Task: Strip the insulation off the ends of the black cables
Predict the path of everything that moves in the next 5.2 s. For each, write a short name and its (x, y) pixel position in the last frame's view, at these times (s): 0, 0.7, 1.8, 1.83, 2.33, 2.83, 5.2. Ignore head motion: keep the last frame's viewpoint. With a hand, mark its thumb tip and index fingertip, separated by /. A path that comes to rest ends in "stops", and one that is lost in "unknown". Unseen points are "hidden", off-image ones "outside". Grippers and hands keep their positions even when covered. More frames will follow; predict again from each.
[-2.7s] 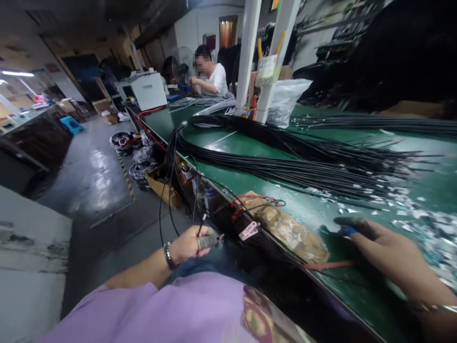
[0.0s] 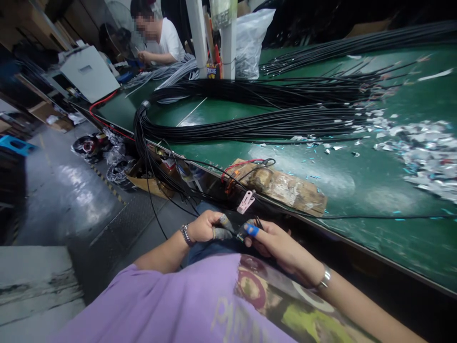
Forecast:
black cable ends: (236, 235) (230, 232) (218, 202) (218, 202) (224, 204) (230, 226) hidden
left hand: (237, 240)/(232, 236) (231, 235)/(225, 236) (236, 216)/(232, 213) (237, 216)/(232, 214) (239, 217)/(233, 216) (234, 236)/(228, 230) (157, 206)/(153, 202)
right hand: (239, 228)/(249, 237) (250, 239)/(238, 242) (251, 191)/(244, 205) (251, 191)/(245, 205) (255, 191)/(244, 205) (265, 220)/(267, 222) unknown

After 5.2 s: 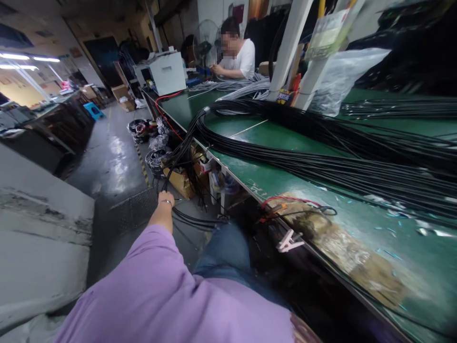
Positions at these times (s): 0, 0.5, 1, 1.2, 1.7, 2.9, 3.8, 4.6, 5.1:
black cable ends: (167, 185) (197, 213) (275, 271) (285, 279) (289, 273) (280, 270) (279, 269) (276, 277) (275, 278)
left hand: (181, 199)/(179, 194) (194, 217)/(198, 215) (275, 277)/(255, 281) (279, 278)/(267, 279) (289, 274)/(275, 273) (266, 265)/(267, 266) (283, 266)/(264, 267) (276, 278)/(261, 277) (279, 282)/(263, 277)

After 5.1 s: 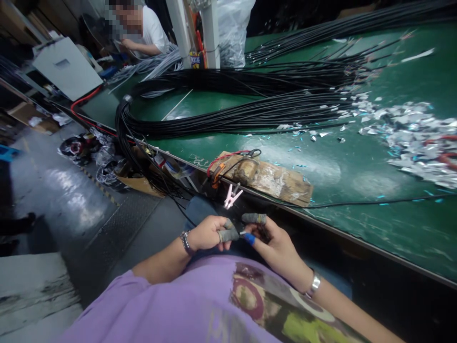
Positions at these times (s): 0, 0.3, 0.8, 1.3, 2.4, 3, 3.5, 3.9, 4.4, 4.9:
black cable ends: (239, 233) (241, 231) (236, 219) (240, 225) (237, 223) (240, 229) (241, 225) (243, 229) (246, 225) (244, 231)
left hand: (242, 235)/(232, 238) (237, 233)/(235, 236) (234, 221)/(230, 224) (236, 227)/(233, 231) (239, 222)/(230, 226) (241, 228)/(236, 241) (239, 226)/(238, 230) (239, 231)/(236, 232) (244, 228)/(235, 239) (237, 236)/(235, 237)
right hand: (246, 233)/(244, 224) (245, 232)/(251, 227) (251, 220)/(254, 228) (250, 230)/(248, 228) (239, 224)/(240, 225) (243, 228)/(248, 232) (251, 230)/(252, 239) (249, 227)/(253, 234) (260, 229)/(253, 231) (248, 233)/(252, 234)

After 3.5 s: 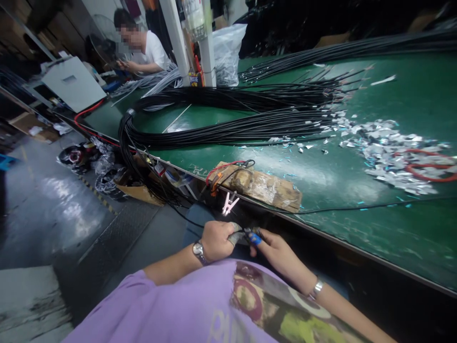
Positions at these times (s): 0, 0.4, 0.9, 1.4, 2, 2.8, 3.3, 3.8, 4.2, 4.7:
black cable ends: (240, 232) (241, 235) (245, 231) (242, 237) (243, 237) (240, 236) (243, 241) (241, 239) (239, 236) (238, 227)
left hand: (238, 233)/(237, 237) (238, 238)/(236, 239) (242, 234)/(234, 246) (236, 243)/(235, 244) (233, 243)/(235, 241) (239, 240)/(236, 247) (231, 249)/(233, 246) (238, 241)/(232, 247) (242, 241)/(239, 237) (235, 229)/(233, 233)
right hand: (249, 236)/(251, 245) (247, 233)/(251, 240) (258, 236)/(251, 237) (246, 239)/(250, 241) (248, 236)/(251, 244) (246, 243)/(250, 244) (248, 237)/(256, 250) (246, 242)/(248, 239) (246, 241)/(250, 242) (245, 233)/(248, 236)

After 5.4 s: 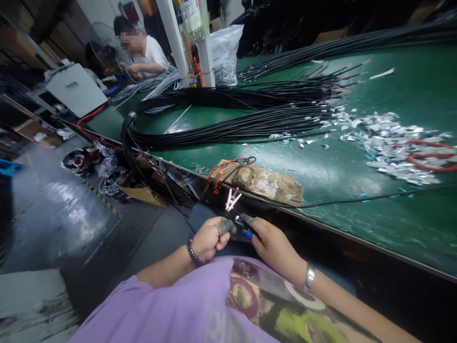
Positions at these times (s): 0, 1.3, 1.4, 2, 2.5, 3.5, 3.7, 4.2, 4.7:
black cable ends: (236, 223) (237, 226) (237, 226) (239, 226) (239, 227) (241, 240) (239, 242) (240, 242) (244, 238)
left hand: (236, 220)/(231, 229) (240, 224)/(232, 233) (240, 224)/(232, 233) (242, 224)/(233, 232) (242, 226)/(233, 233) (240, 242)/(236, 242) (239, 243)/(235, 243) (240, 242)/(235, 242) (241, 238)/(239, 240)
right hand: (252, 232)/(244, 234) (253, 233)/(250, 241) (253, 233)/(250, 241) (257, 236)/(248, 235) (258, 236)/(252, 242) (254, 230)/(253, 248) (253, 244)/(252, 260) (248, 245)/(253, 258) (249, 241)/(248, 235)

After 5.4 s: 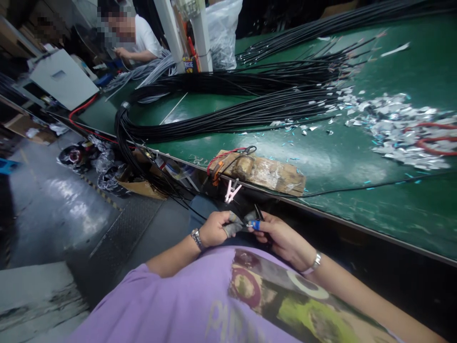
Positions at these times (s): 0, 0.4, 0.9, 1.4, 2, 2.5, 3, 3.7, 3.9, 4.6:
black cable ends: (242, 225) (242, 219) (244, 220) (245, 220) (245, 223) (246, 230) (238, 218) (241, 219) (237, 214) (240, 219)
left hand: (245, 227)/(239, 229) (245, 218)/(235, 220) (249, 221)/(237, 224) (250, 220)/(242, 227) (239, 227)/(241, 227) (247, 232)/(241, 237) (241, 219)/(234, 224) (243, 217)/(236, 224) (236, 211)/(231, 219) (239, 215)/(232, 223)
right hand: (246, 226)/(253, 224) (249, 220)/(248, 210) (249, 218)/(250, 211) (254, 218)/(254, 215) (257, 226)/(255, 222) (259, 213)/(270, 221) (243, 219)/(245, 224) (244, 220)/(246, 224) (247, 222)/(247, 225) (248, 221)/(246, 216)

